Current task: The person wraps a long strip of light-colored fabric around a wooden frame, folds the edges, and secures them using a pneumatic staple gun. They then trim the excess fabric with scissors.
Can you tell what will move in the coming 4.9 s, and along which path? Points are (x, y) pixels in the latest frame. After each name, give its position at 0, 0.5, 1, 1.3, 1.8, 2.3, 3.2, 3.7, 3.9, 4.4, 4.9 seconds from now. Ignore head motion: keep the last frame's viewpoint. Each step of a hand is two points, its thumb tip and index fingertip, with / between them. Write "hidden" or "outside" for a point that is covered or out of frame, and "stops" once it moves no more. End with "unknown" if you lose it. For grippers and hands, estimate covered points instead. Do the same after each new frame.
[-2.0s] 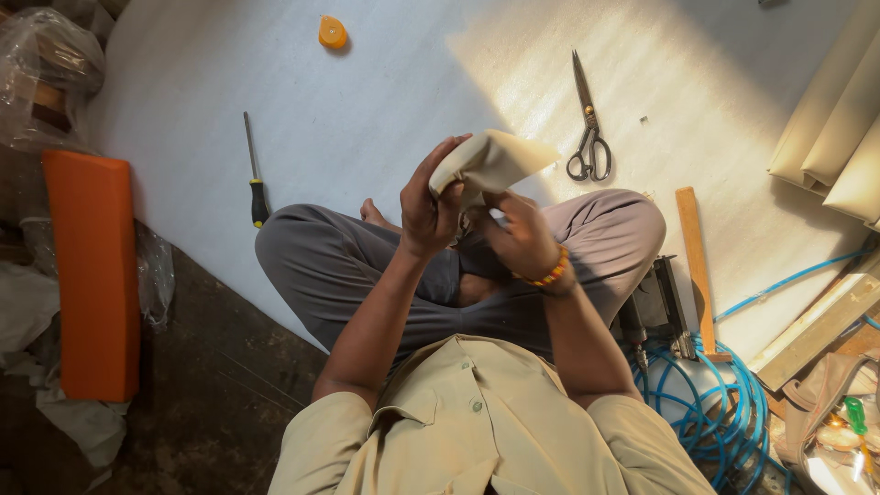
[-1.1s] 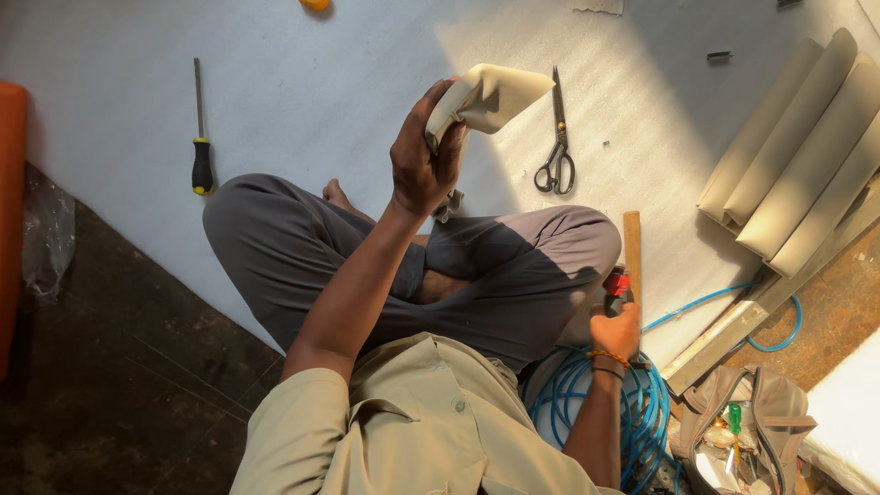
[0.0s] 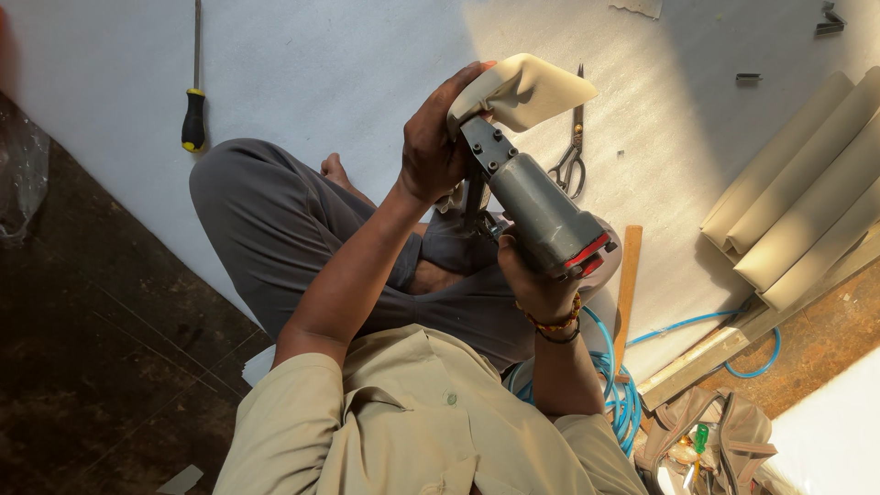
cream fabric-covered wooden frame: (492, 99) (507, 96) (474, 134) (449, 194) (430, 192) (439, 233) (467, 261) (477, 260) (474, 260) (466, 250) (468, 244)
grey and red pneumatic staple gun: (529, 209) (534, 200) (643, 183) (577, 126) (518, 146) (516, 157) stops
left hand: (486, 113)/(475, 67) (498, 113)/(483, 66) (475, 141)/(457, 86) (448, 206)/(426, 157) (470, 266)/(394, 166) (507, 347)/(483, 278) (543, 337)/(556, 301) (562, 323)/(564, 305) (556, 326)/(554, 308) (541, 319)/(529, 302) (540, 309)/(525, 293)
right hand: (504, 241)/(514, 227) (506, 234)/(522, 217) (604, 226)/(650, 211) (558, 162)/(573, 131) (496, 163)/(502, 144) (486, 302)/(491, 261) (606, 332)/(610, 324) (589, 332)/(610, 323) (593, 329)/(611, 333) (578, 279)/(565, 288) (560, 268)/(549, 283)

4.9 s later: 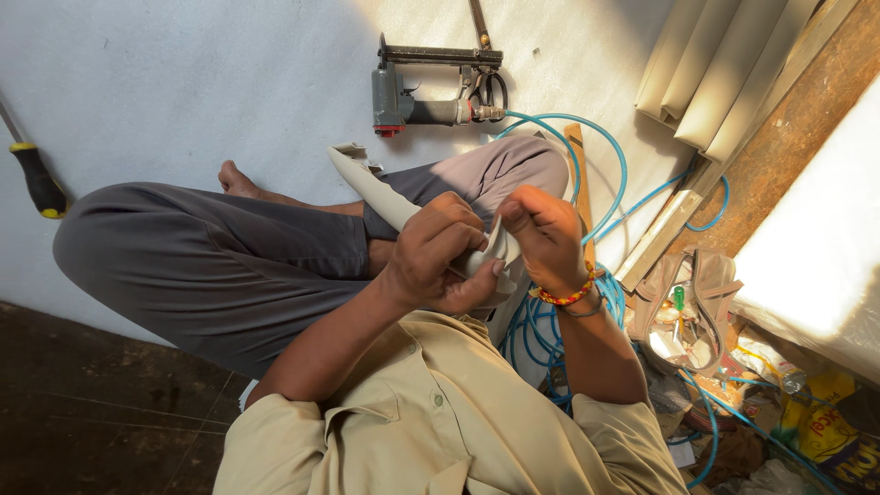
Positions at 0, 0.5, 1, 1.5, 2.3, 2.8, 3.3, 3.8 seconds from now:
cream fabric-covered wooden frame: (404, 214) (410, 234) (308, 195) (300, 188) (290, 173) (250, 62) (269, 72) (308, 96)
left hand: (497, 259)/(477, 248) (455, 285)/(401, 229) (299, 274)/(270, 213) (254, 256)/(249, 217) (232, 196)/(198, 143) (231, 93)/(206, 72) (241, 57)/(226, 47) (263, 49)/(244, 68)
right hand: (506, 206)/(501, 222) (425, 200)/(423, 229) (302, 233)/(314, 239) (258, 283)/(273, 241) (304, 215)/(309, 158) (271, 98)/(273, 57) (289, 110)/(295, 71) (341, 107)/(327, 78)

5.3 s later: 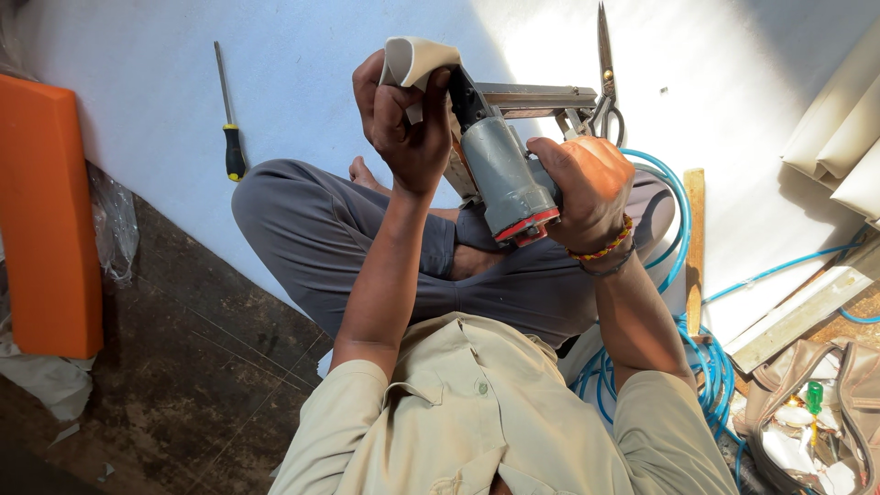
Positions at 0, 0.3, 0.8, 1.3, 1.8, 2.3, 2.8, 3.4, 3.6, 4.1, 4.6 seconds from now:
cream fabric-covered wooden frame: (451, 127) (449, 126) (443, 125) (462, 159) (465, 190) (495, 220) (481, 201) (502, 171) (494, 175) (481, 142) (385, 116)
grey and red pneumatic staple gun: (512, 158) (507, 157) (547, 95) (529, 108) (529, 108) (529, 108) (529, 108) (529, 108) (529, 108) (529, 108) (524, 101)
left hand: (445, 75)/(423, 100) (441, 75)/(420, 104) (422, 78)/(385, 94) (451, 145)/(443, 115) (488, 172)/(478, 131) (517, 242)/(506, 191) (509, 208)/(505, 178) (517, 182)/(499, 188) (519, 205)/(501, 153) (465, 138)/(442, 119) (343, 80)/(310, 71)
right hand: (504, 186)/(536, 145) (498, 183)/(533, 144) (539, 112)/(538, 80) (501, 122)/(508, 82) (484, 173)/(473, 159) (503, 221)/(521, 230) (500, 205)/(505, 221) (522, 170)/(519, 163) (515, 170)/(512, 162) (473, 162)/(474, 158) (507, 129)/(515, 112)

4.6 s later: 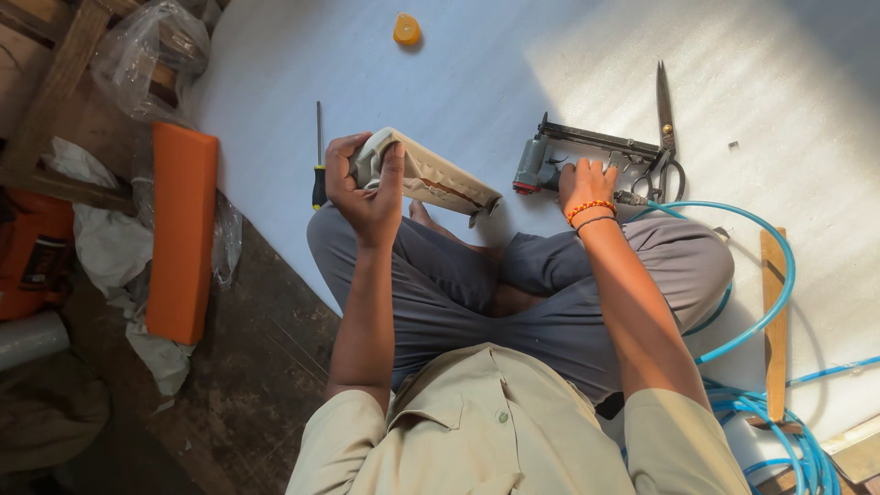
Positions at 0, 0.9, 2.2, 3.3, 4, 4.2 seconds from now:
cream fabric-covered wooden frame: (429, 173) (435, 160) (453, 166) (451, 161) stops
grey and red pneumatic staple gun: (577, 159) (528, 186) (553, 200) (569, 184) (596, 171) (598, 180)
left hand: (397, 145)/(372, 138) (438, 131)/(406, 119) (465, 148)/(455, 155) (457, 144)/(437, 146) (422, 162)/(422, 110) (442, 148)/(443, 116)
right hand: (559, 185)/(568, 169) (510, 225)/(529, 206) (524, 243)/(540, 227) (543, 225)/(560, 211) (558, 216)/(601, 182) (553, 227)/(573, 208)

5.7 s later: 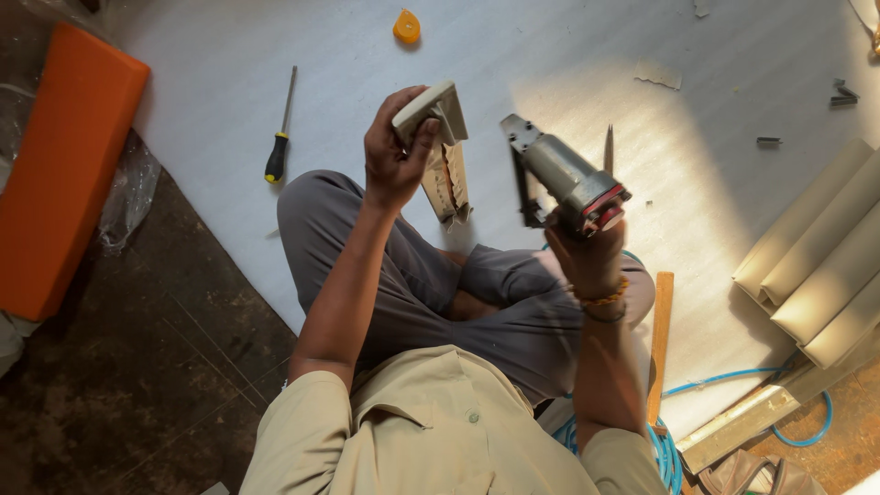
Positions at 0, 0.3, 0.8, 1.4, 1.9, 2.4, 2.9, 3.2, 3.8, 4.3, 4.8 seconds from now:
cream fabric-covered wooden frame: (440, 154) (384, 147) (370, 89) (419, 132) (425, 146) (455, 193) (435, 288) (433, 349) (465, 202) (458, 219) (457, 233)
grey and red pneumatic staple gun: (567, 179) (658, 165) (676, 221) (679, 240) stops
large black tailor's scissors: (609, 158) (609, 158) (609, 158) (619, 185) (635, 200) (768, 393) outside outside (605, 311) (556, 308) (548, 313)
left hand: (437, 122)/(428, 92) (340, 86)/(336, 74) (306, 131)/(291, 118) (414, 200)/(401, 178) (422, 217)/(416, 198) (406, 239)/(404, 224) (371, 385)/(362, 351) (384, 442)/(382, 405) (454, 279)/(451, 262) (441, 297)/(447, 295) (463, 302)/(458, 288)
right hand: (552, 217)/(576, 197) (654, 204)/(679, 172) (644, 236)/(673, 213) (572, 236)/(590, 227) (580, 228)/(593, 231) (585, 274)/(595, 241) (553, 403)/(574, 378) (573, 415)/(594, 403) (530, 342)/(553, 345) (547, 386)/(584, 367) (555, 384)/(588, 364)

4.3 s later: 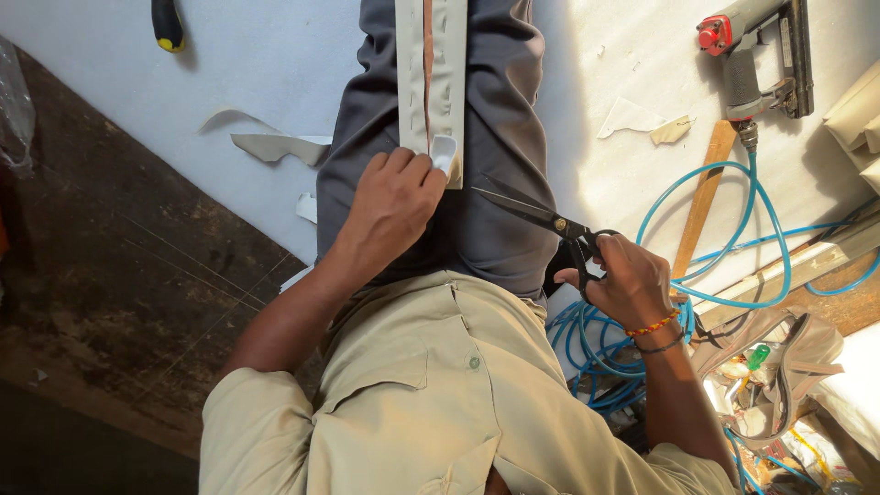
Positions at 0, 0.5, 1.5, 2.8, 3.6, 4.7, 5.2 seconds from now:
cream fabric-covered wooden frame: (430, 76) (431, 98) (439, 103) (473, 116) (471, 105) (463, 93) (454, 151)
large black tailor's scissors: (561, 227) (558, 226) (548, 198) (542, 194) (513, 182) (512, 172) (496, 195)
left hand: (421, 189)/(426, 188) (447, 193)/(438, 178) (451, 185)/(456, 172) (476, 160)/(467, 160) (491, 170)/(476, 154) (492, 162)/(494, 151) unknown
right hand: (554, 276)/(598, 254) (562, 272)/(603, 249) (564, 237)/(602, 208) (578, 209)/(613, 214) (538, 202)/(580, 190) (533, 199)/(573, 178) (525, 208)/(556, 190)

